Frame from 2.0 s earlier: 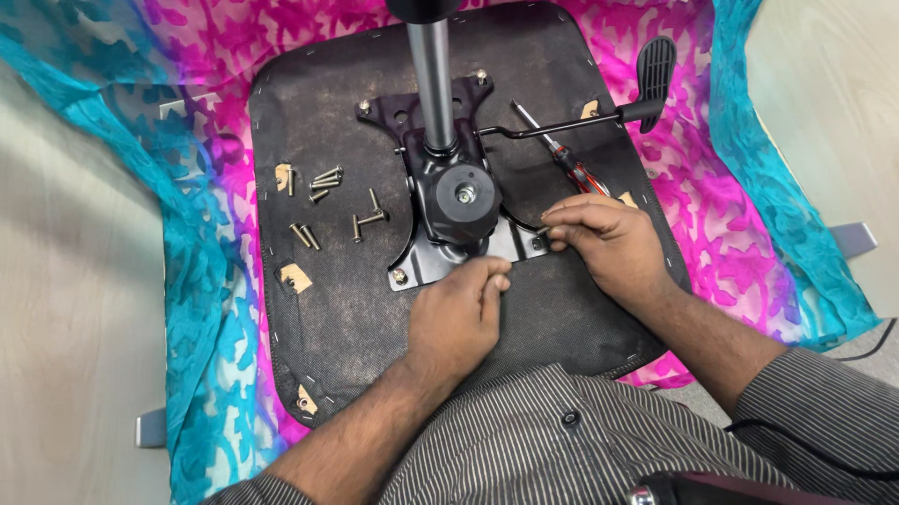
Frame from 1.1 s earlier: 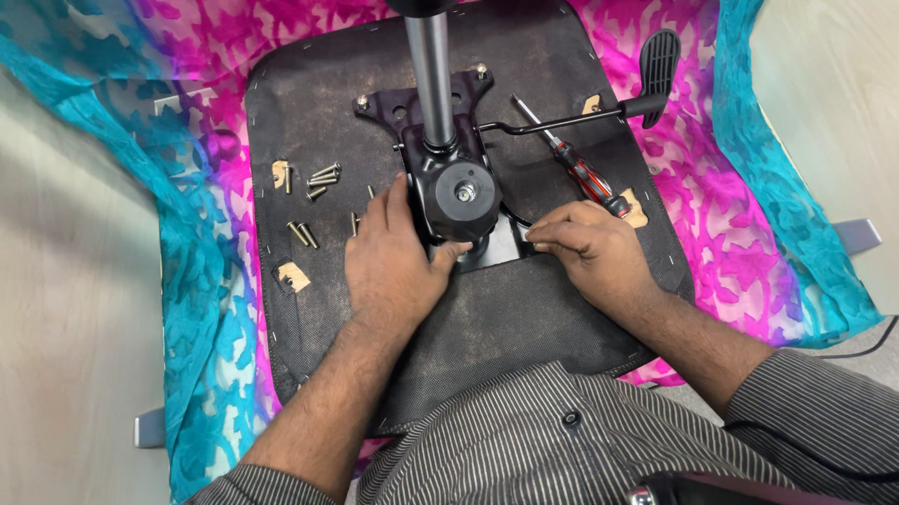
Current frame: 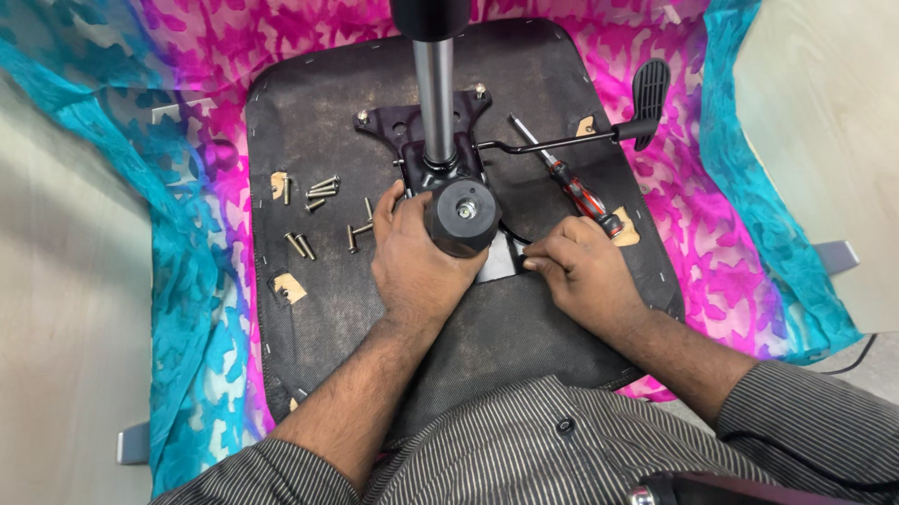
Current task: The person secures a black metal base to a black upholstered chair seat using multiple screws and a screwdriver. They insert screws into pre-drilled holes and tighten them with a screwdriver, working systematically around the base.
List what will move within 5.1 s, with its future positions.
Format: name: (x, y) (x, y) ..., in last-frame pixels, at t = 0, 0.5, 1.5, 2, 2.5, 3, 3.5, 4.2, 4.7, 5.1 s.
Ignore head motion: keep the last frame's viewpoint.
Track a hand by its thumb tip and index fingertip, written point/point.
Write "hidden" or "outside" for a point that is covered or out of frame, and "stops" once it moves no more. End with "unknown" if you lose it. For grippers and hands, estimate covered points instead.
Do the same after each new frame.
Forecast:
red and black screwdriver: (567, 178) (567, 178) (552, 164) (610, 143) (467, 65) outside outside outside (316, 5) (298, 13)
silver metal screw: (361, 116) (361, 116) (361, 116) (361, 116) (361, 116) (361, 116) (345, 99) (344, 107) (356, 110) (356, 112)
left hand: (485, 246)/(431, 203) (483, 251)/(428, 202) (458, 303)/(391, 248) (334, 247)/(287, 216) (320, 38)/outside (323, 15)/outside (321, 9)/outside (323, 20)/outside (344, 75)/(339, 58) (338, 85)/(325, 72)
right hand: (530, 263)/(531, 257) (511, 268)/(545, 247) (532, 233)/(565, 207) (639, 156)/(653, 136) outside outside outside outside (316, 2)/outside (329, 71)/(318, 46)

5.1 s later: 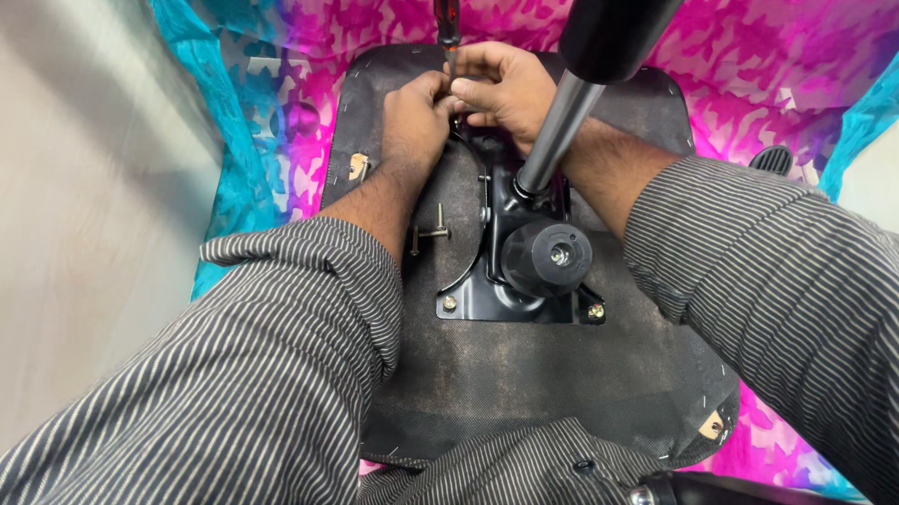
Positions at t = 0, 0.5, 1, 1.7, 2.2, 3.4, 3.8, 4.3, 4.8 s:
red and black screwdriver: (448, 31) (478, 38) (486, 42) (474, 40) (459, 25) (434, 15) (442, 19) (417, 24) (434, 26)
left hand: (460, 101)/(451, 87) (465, 103)/(447, 103) (462, 110)/(445, 101) (446, 118)/(441, 103) (469, 99)/(464, 93) (464, 93)/(461, 88) (470, 78)/(467, 92) (461, 84)/(455, 74) (466, 86)/(461, 83)
right hand: (461, 87)/(456, 63) (472, 110)/(464, 82) (458, 92)/(454, 91) (543, 93)/(539, 77) (604, 227)/(608, 167) (610, 250)/(616, 169) (611, 250)/(614, 169) (607, 261)/(616, 168) (604, 265)/(615, 168)

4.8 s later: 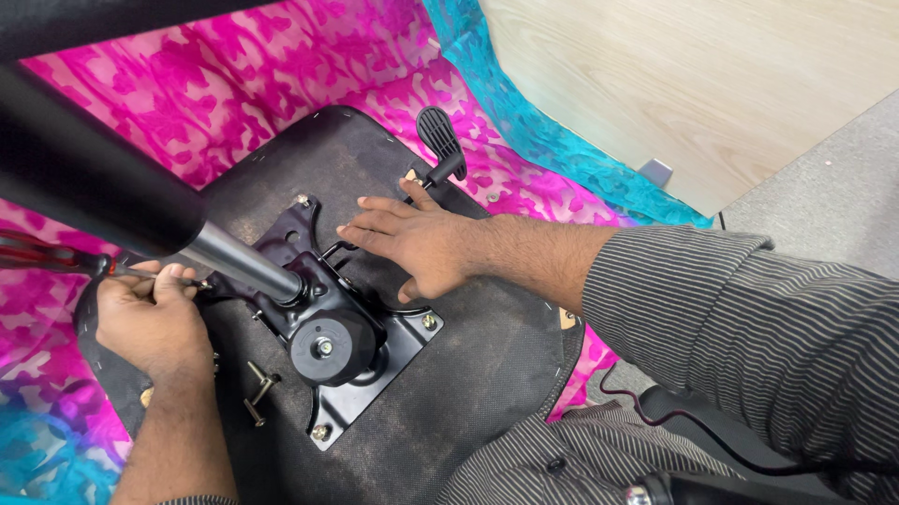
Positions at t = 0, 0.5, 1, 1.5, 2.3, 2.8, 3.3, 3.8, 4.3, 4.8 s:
red and black screwdriver: (77, 261) (83, 256) (102, 228) (93, 243) (71, 256) (80, 259) (84, 251) (77, 248) (71, 255) (84, 252)
silver metal screw: (205, 285) (203, 285) hidden hidden (190, 295) stops
left hand: (170, 270)/(159, 275) (169, 269)/(160, 287) (170, 263)/(153, 264) (165, 275)/(156, 271) (160, 279)/(154, 274) (162, 268)/(151, 283) (165, 268)/(147, 274) (145, 275)/(152, 267) (152, 273)/(149, 280) (163, 265)/(149, 286)

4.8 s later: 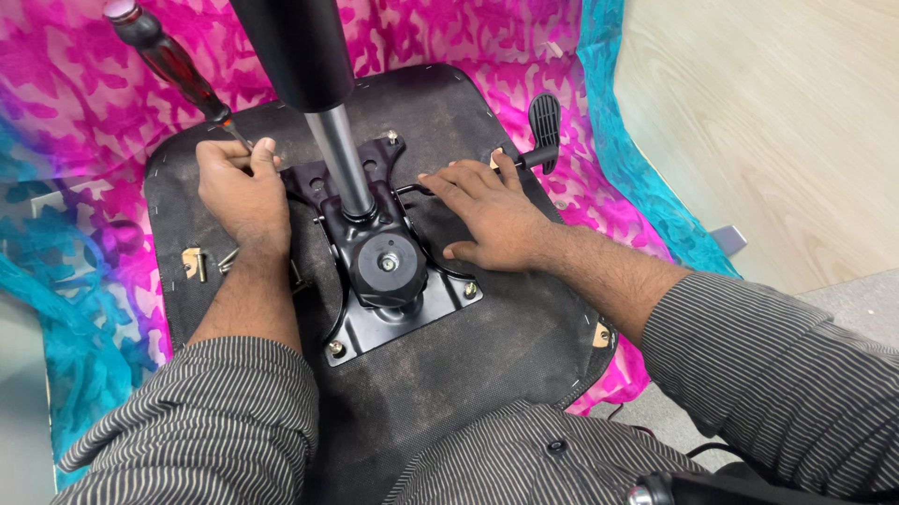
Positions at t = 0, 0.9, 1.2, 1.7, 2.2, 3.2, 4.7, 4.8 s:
red and black screwdriver: (208, 101) (192, 100) (181, 110) (193, 102) (206, 96) (186, 106) (195, 100) (195, 100)
left hand: (264, 141)/(246, 153) (251, 143)/(245, 132) (249, 147)/(242, 142) (262, 139)/(242, 147) (268, 137)/(244, 148) (243, 138)/(239, 133) (253, 142)/(251, 139) (254, 143)/(249, 143)

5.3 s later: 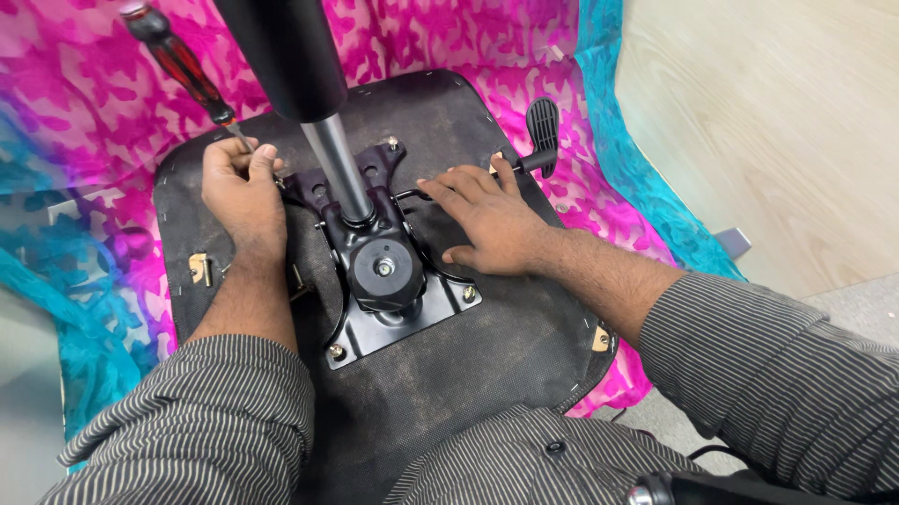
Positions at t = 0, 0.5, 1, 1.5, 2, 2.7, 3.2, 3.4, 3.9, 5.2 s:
red and black screwdriver: (214, 102) (213, 102) (197, 99) (207, 88) (194, 98) (177, 112) (221, 111) (215, 109) hidden (346, 164)
silver metal screw: (279, 182) (278, 184) (279, 185) (285, 183) (277, 191) (265, 201) stops
left hand: (265, 149)/(253, 144) (262, 149)/(261, 140) (254, 146)/(252, 136) (254, 140)/(255, 135) (263, 145)/(267, 144) (230, 153)/(231, 147) (244, 156)/(247, 150) (250, 154)/(249, 142) (270, 190)/(262, 184) (258, 208)/(260, 202)
right hand: (451, 261)/(423, 182) (449, 262)/(421, 183) (450, 263)/(422, 184) (453, 264)/(423, 184) (459, 259)/(427, 177) (409, 191)/(396, 163) (229, 136)/(205, 75) (204, 113)/(211, 106) unknown

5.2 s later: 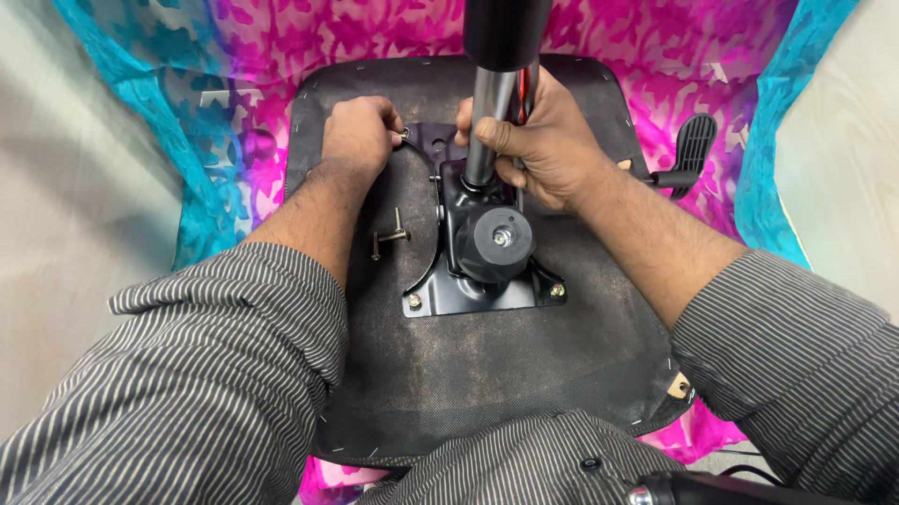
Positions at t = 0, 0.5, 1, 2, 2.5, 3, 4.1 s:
red and black screwdriver: (524, 112) (525, 111) (544, 122) (557, 122) (557, 128) (545, 97) (405, 15)
silver metal screw: (405, 135) (405, 130) (401, 130) (413, 131) (409, 136) (407, 135) (395, 117)
left hand: (391, 135)/(394, 130) (391, 130)/(394, 126) (388, 124)/(393, 121) (399, 124)/(411, 119) (408, 124)/(410, 117) (406, 125)/(402, 117) (403, 119)/(393, 117)
right hand: (479, 122)/(486, 82) (478, 114)/(496, 74) (528, 96)/(518, 91) (539, 87)/(539, 89) (538, 91)/(544, 88) (566, 28)/(539, 50) (406, 8)/outside

